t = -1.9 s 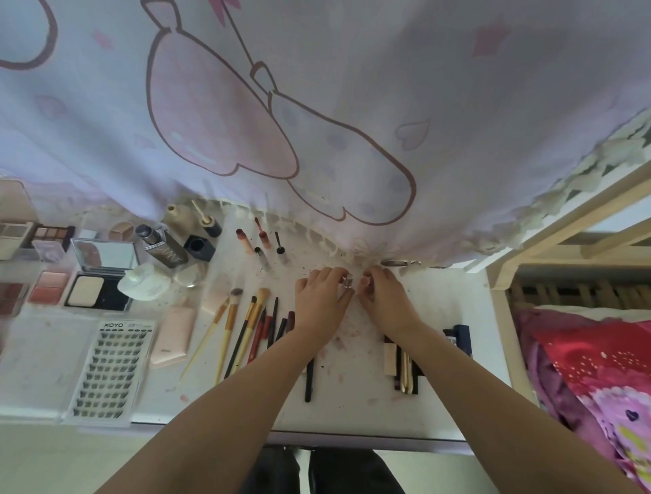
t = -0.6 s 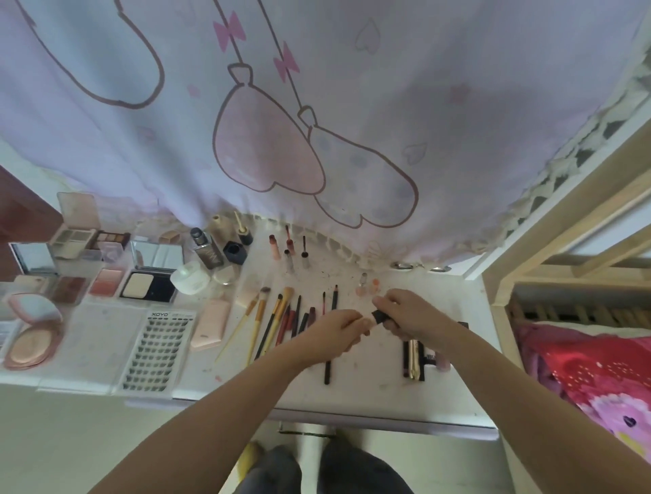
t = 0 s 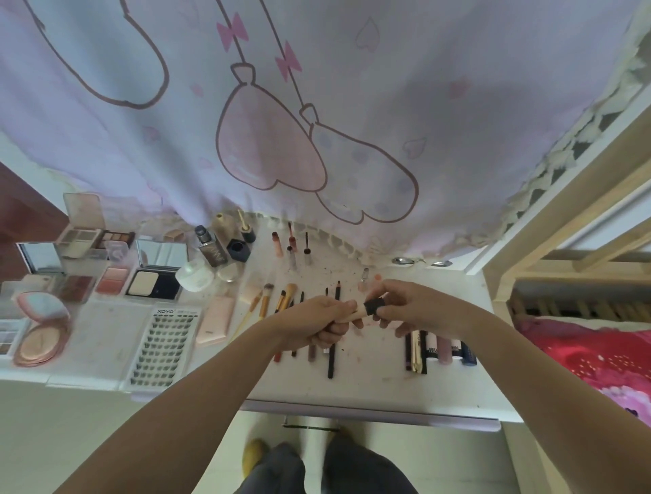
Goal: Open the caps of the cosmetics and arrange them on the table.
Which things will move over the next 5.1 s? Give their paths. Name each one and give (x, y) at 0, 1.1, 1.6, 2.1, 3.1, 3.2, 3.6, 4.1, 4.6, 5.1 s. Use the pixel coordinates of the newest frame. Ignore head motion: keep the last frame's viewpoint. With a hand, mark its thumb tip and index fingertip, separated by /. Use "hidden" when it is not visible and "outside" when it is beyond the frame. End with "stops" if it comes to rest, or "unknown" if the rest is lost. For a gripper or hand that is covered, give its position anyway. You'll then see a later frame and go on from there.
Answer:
peach lip tint bottle: (353, 315) (350, 301) (359, 296) (364, 293) stops
black faceted applicator cap: (373, 306) (404, 300) (380, 299) stops
dark eyebrow pencil: (408, 352) (408, 352) (408, 352) (408, 352) (407, 312) (404, 314) (354, 356) (362, 320) (365, 375) (365, 375)
dark eyebrow pencil cap: hidden hidden hidden hidden (417, 293) (417, 295) (429, 301) (386, 331) (372, 338) (372, 338)
gold mascara tube: (416, 351) (416, 351) (416, 351) (416, 351) (416, 351) (416, 351) (416, 351) (416, 351) (418, 336) (419, 323)
left hand: (356, 302)/(359, 328) (357, 309)/(358, 305) (362, 296)/(358, 290) (359, 302)/(350, 292) (403, 319)/(398, 335) (397, 321)/(393, 336) (355, 350)/(356, 360) (363, 337)/(361, 322) (381, 334)/(375, 329) (413, 331)/(394, 325)
right hand: (372, 309)/(368, 307) (403, 303)/(392, 304) (376, 304)/(381, 297) (404, 290)/(397, 283) (408, 288)/(406, 303) (408, 288)/(406, 304) (438, 288)/(429, 297) (378, 348)/(375, 340) (398, 317)/(393, 311) (416, 295)/(412, 298)

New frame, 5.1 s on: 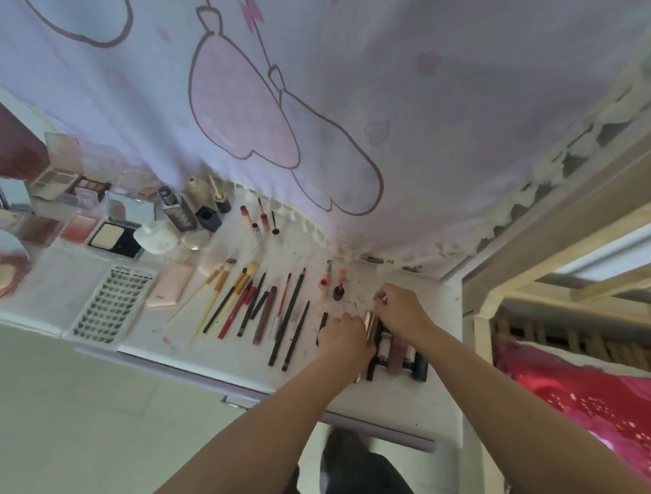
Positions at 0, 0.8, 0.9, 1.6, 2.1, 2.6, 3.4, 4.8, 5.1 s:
gold mascara tube: (368, 328) (340, 356) (343, 358) (346, 344) (358, 342) (324, 347) (320, 352) (322, 324) (322, 324)
gold mascara wand cap: hidden (355, 370) (357, 376) (366, 359) (387, 356) (388, 329) (387, 339) (332, 321) (332, 321)
left hand: (368, 334)/(353, 324) (347, 321)/(344, 344) (349, 326)/(346, 348) (351, 315)/(348, 335) (360, 313)/(355, 335) (340, 305)/(337, 334) (330, 336)/(335, 339) (367, 323)/(360, 320) (375, 328)/(365, 320)
right hand: (379, 297)/(375, 299) (347, 302)/(351, 317) (344, 301)/(352, 328) (361, 296)/(360, 313) (367, 295)/(373, 320) (378, 293)/(375, 296) (384, 322)/(385, 320) (388, 293)/(397, 307) (379, 297)/(388, 308)

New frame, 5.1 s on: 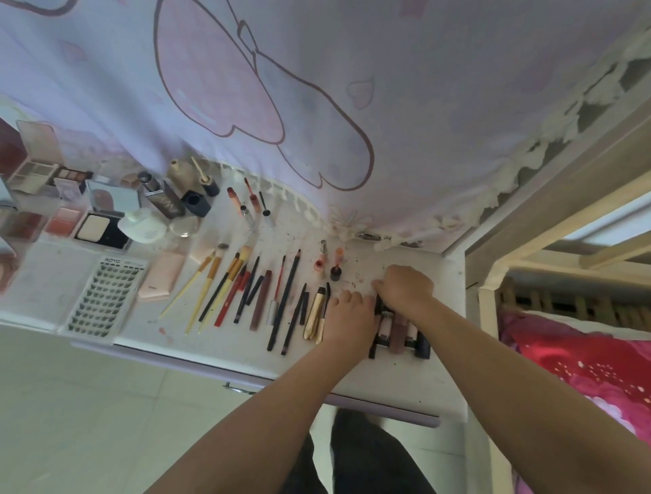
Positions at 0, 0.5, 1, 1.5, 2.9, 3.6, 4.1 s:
black eyeliner pen: (375, 328) (363, 298) (337, 322) hidden (335, 347) stops
black eyeliner cap: hidden (383, 277) (369, 302) (360, 309) (351, 319) stops
pale pink lip tint bottle: (384, 328) (384, 328) hidden hidden (361, 304) (355, 298) (368, 316)
black round applicator cap: (388, 312) (388, 312) hidden hidden (376, 304) (373, 297) (390, 317)
left hand: (375, 308)/(365, 300) (354, 307)/(350, 324) (346, 308)/(338, 304) (331, 313)/(336, 291) (364, 303)/(363, 304) (360, 297)/(358, 292) (371, 315)/(368, 315)
right hand: (378, 276)/(388, 286) (384, 261)/(378, 277) (377, 309)/(370, 304) (358, 319)/(357, 333) (370, 299)/(369, 295) (370, 282)/(372, 286) (384, 295)/(390, 321)

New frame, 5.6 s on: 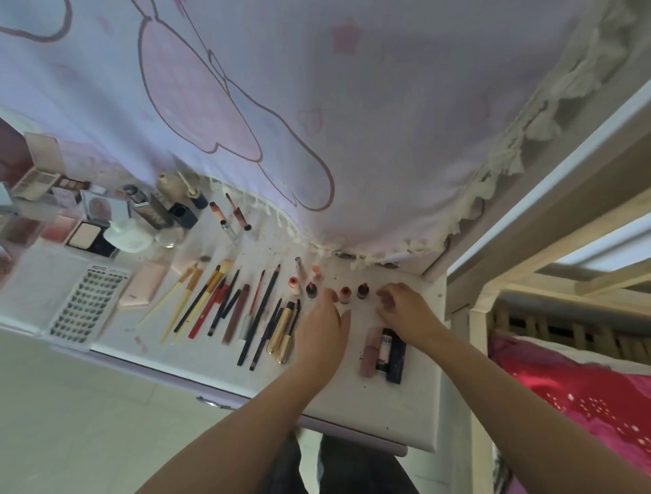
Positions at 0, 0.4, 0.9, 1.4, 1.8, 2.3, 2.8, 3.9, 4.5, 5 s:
mauve frosted lip gloss tube: (369, 360) (369, 339) (336, 327) (334, 341) (338, 335) (339, 349) (328, 344) (386, 301) stops
pink frosted applicator cap: (374, 337) (364, 331) (347, 321) (349, 338) (353, 333) (359, 349) (402, 324) (407, 294) (400, 296) (400, 296)
pale pink lip tint bottle: (384, 354) (384, 354) (384, 354) (384, 354) (384, 354) (384, 354) (384, 354) (384, 354) (337, 341) (344, 354)
black round applicator cap: (388, 334) (388, 334) (388, 334) (388, 334) (388, 334) (388, 334) (388, 334) (388, 334) (342, 330) (343, 356)
left hand: (348, 305)/(337, 299) (372, 333)/(355, 335) (341, 328)/(336, 328) (338, 343)/(337, 345) (338, 338)/(339, 334) (346, 348)/(343, 355) (331, 355)/(339, 351) (387, 300)/(381, 296) (343, 332)/(327, 316) (352, 343)/(347, 348)
right hand: (376, 306)/(376, 291) (376, 309)/(374, 308) (333, 301)/(340, 334) (338, 318)/(339, 341) (338, 307)/(342, 338) (343, 338)/(351, 353) (394, 321)/(383, 321) (396, 296)/(398, 290) (377, 329)/(374, 330) (347, 328)/(357, 342)

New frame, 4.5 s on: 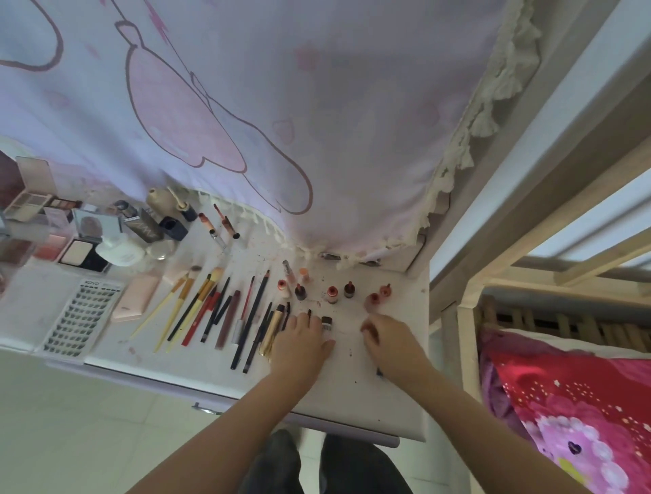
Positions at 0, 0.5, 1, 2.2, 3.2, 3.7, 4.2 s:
pale pink lip tint bottle: (324, 336) (321, 354) (305, 378) (311, 323) (324, 324) stops
black round applicator cap: (325, 322) (331, 336) (338, 357) (344, 323) stops
navy cosmetic tube: (379, 372) (379, 372) (379, 372) (379, 372) (379, 346) (364, 360) (397, 347)
navy tube cap: hidden hidden hidden hidden hidden (345, 366) (315, 364)
left hand: (332, 331)/(316, 317) (339, 338)/(335, 344) (337, 353)/(333, 348) (323, 321)/(318, 317) (382, 354)/(369, 352) (357, 359)/(356, 363) (329, 366)/(332, 354)
right hand: (364, 325)/(362, 327) (334, 324)/(345, 337) (331, 352)/(334, 343) (343, 325)/(344, 319) (375, 331)/(387, 331) (361, 331)/(370, 347) (395, 345)/(383, 338)

